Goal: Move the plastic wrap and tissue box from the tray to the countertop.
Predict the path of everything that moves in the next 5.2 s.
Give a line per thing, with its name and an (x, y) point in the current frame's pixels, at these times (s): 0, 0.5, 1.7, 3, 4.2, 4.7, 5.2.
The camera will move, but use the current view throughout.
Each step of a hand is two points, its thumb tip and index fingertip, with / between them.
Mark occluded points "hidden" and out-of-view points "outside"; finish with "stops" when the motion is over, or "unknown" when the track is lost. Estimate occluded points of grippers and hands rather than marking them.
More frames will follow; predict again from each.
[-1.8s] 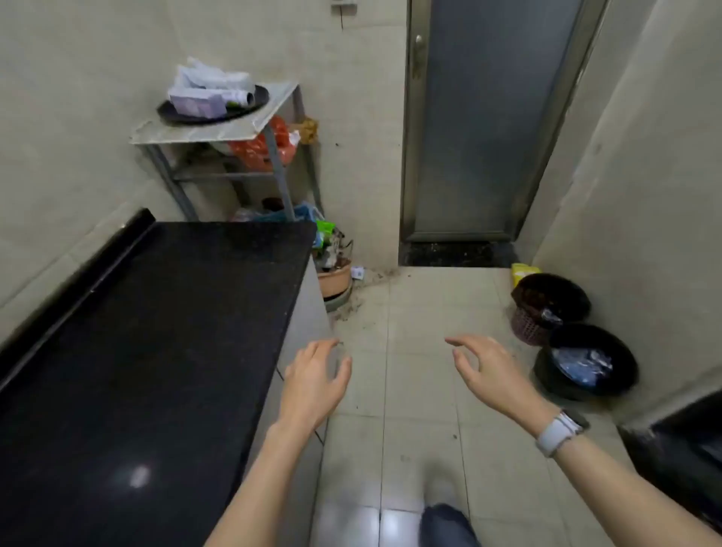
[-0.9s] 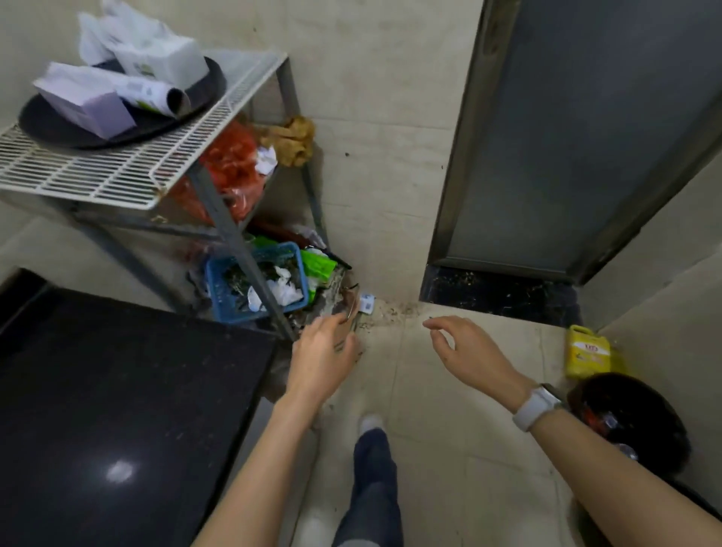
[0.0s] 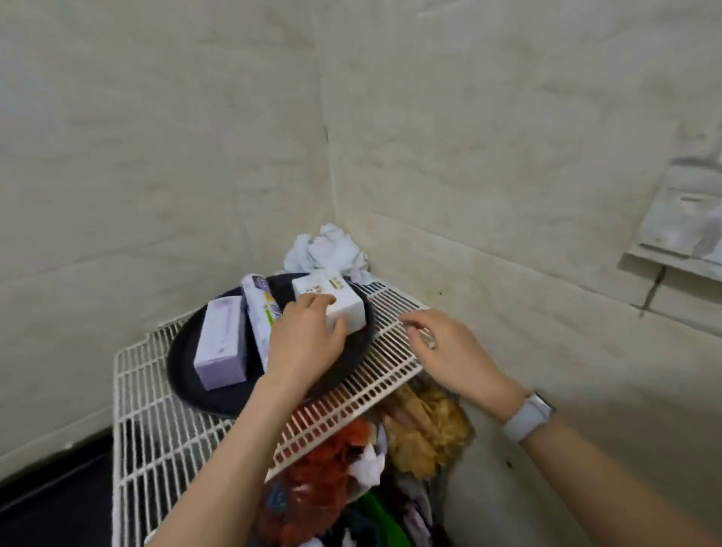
printed plastic wrap sleeve: (262, 316) (267, 317) outside outside stops
white tissue pack: (336, 298) (322, 296) outside outside outside stops
purple cardboard box: (221, 341) (221, 341) (221, 341) (221, 341) (99, 312) outside outside
left hand: (338, 315)/(330, 298) (299, 353)/(268, 318) outside outside (61, 404)/(60, 382) outside outside
right hand: (404, 327)/(393, 316) (305, 323)/(321, 294) outside outside (100, 317)/(104, 303) outside outside

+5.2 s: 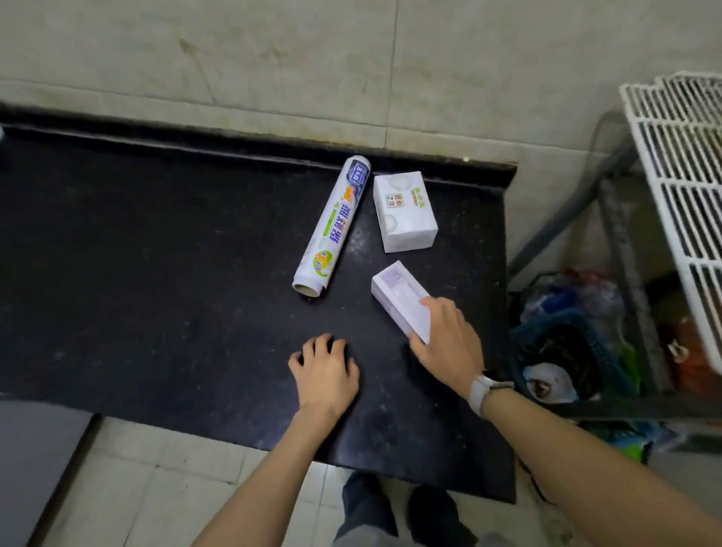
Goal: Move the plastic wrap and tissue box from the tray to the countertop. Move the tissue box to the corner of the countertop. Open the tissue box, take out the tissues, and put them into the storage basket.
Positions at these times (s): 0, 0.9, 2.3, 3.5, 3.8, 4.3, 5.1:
white tissue pack: (404, 211) (408, 209) outside outside outside outside outside
purple cardboard box: (404, 300) (486, 286) outside outside outside outside outside
left hand: (349, 357)/(342, 338) (430, 221)/(397, 196) outside outside outside outside outside
right hand: (410, 333)/(422, 302) (483, 297)/(511, 273) outside outside outside outside outside

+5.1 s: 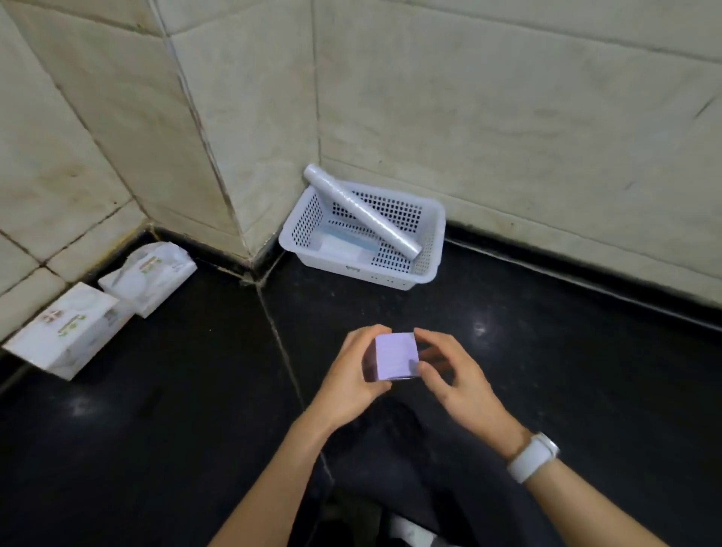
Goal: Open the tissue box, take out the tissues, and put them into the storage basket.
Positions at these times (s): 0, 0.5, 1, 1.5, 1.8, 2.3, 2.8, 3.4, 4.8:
purple cardboard box: (395, 355) (408, 354) (404, 361) (383, 370) (390, 367) (391, 360) (392, 349) (386, 345) (383, 334)
folded clear bags with blue strip: hidden hidden hidden hidden hidden hidden hidden (388, 355) (405, 345)
left hand: (391, 383)/(395, 331) (415, 381)/(414, 326) (416, 384)/(424, 333) (417, 404)/(410, 333) (409, 396)/(414, 335) (406, 394)/(406, 322) (406, 377)/(391, 320) (369, 340)/(381, 337) (404, 364)/(391, 306)
right hand: (415, 364)/(409, 333) (426, 361)/(436, 339) (437, 377)/(438, 330) (429, 380)/(427, 334) (451, 360)/(439, 329) (432, 354)/(416, 351) (401, 338)/(417, 335) (422, 347)/(410, 322) (407, 333)/(388, 319)

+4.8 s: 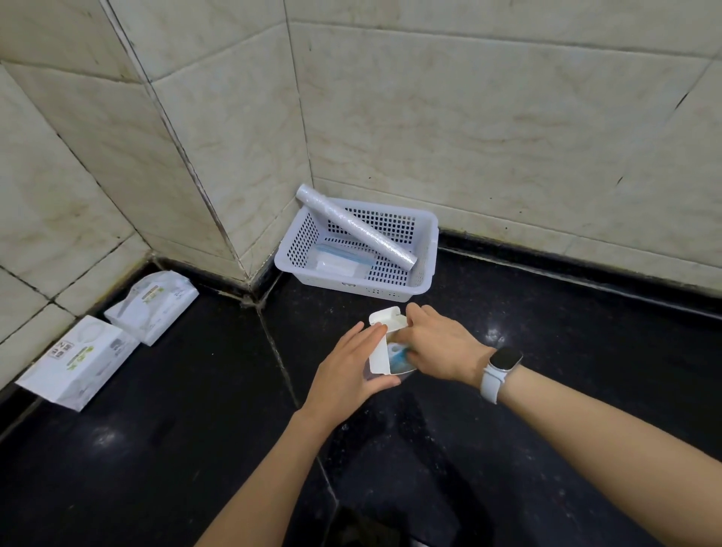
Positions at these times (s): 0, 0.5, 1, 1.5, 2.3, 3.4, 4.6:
purple cardboard box: (386, 347) (384, 376) (318, 417) (338, 398) stops
folded clear bags with blue strip: (399, 359) (414, 328) (409, 322) (397, 312) (396, 247) (401, 246) (431, 266)
left hand: (399, 378)/(383, 320) (407, 368)/(391, 328) (352, 372)/(337, 332) (394, 335)/(380, 330) (362, 269)/(360, 259) (350, 262)/(369, 252) (552, 484)/(554, 461)
right hand: (401, 346)/(382, 333) (426, 309)/(420, 311) (445, 309)/(439, 308) (419, 284)/(404, 291) (422, 254)/(417, 254) (396, 277)/(408, 270) outside/(630, 534)

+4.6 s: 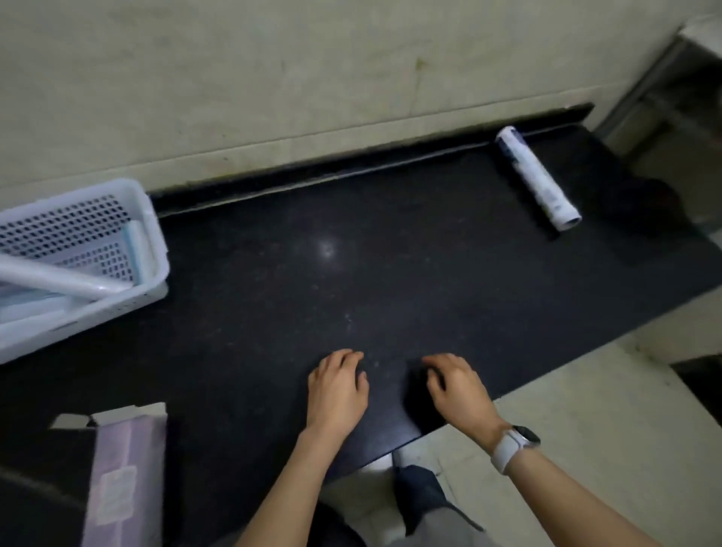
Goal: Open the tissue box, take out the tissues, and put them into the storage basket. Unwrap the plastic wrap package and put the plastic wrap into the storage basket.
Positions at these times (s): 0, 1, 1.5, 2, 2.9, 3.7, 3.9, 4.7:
printed plastic wrap sleeve: (538, 178) (588, 157) (569, 168) (668, 165) (673, 239) outside outside outside
smooth white plastic wrap roll: hidden hidden hidden hidden outside outside outside (9, 482)
left hand: (362, 368)/(360, 347) (597, 204)/(577, 181) (565, 200)/(534, 178) (666, 201)/(645, 167) (663, 252)/(651, 251) outside outside (5, 533)/outside
right hand: (430, 370)/(421, 357) (675, 258)/(658, 253) (633, 210)/(617, 209) (636, 160)/(622, 168) (637, 224)/(607, 236) (492, 507)/(466, 492) (383, 527)/(374, 513) (47, 374)/(83, 372)

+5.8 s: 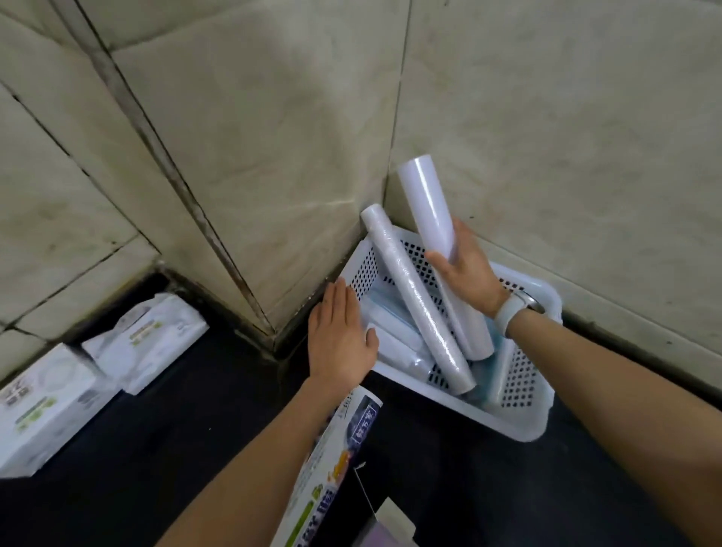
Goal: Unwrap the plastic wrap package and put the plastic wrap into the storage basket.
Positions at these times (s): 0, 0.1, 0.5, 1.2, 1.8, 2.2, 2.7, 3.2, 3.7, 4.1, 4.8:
smooth white plastic wrap roll: (444, 257) (440, 262) (423, 251) (428, 285) (428, 285) (428, 285) (428, 285) (428, 285) (428, 285) (428, 285) hidden
thin shiny plastic wrap roll: (417, 299) (417, 299) (417, 299) (406, 281) (404, 284) (484, 270) (502, 279) (496, 290) (539, 303) outside hidden
folded clear bags with blue strip: (395, 333) (395, 333) (395, 333) (395, 333) (395, 333) (395, 333) (412, 345) (407, 340) (407, 280) outside hidden
left hand: (370, 323)/(346, 281) (369, 323)/(347, 282) (367, 323)/(348, 282) (360, 321)/(346, 281) (357, 321)/(346, 282) (391, 331)/(391, 305) (398, 363)/(407, 311) (386, 336)/(395, 324) (427, 295)/(412, 286) (504, 534)/outside unknown
right hand: (425, 248)/(440, 216) (419, 253)/(434, 219) (418, 281)/(426, 258) (416, 306)/(419, 279) (412, 306)/(421, 276) (463, 289)/(479, 259) (485, 302)/(494, 280) (477, 309)/(486, 278) (512, 308)/(532, 265) outside unknown

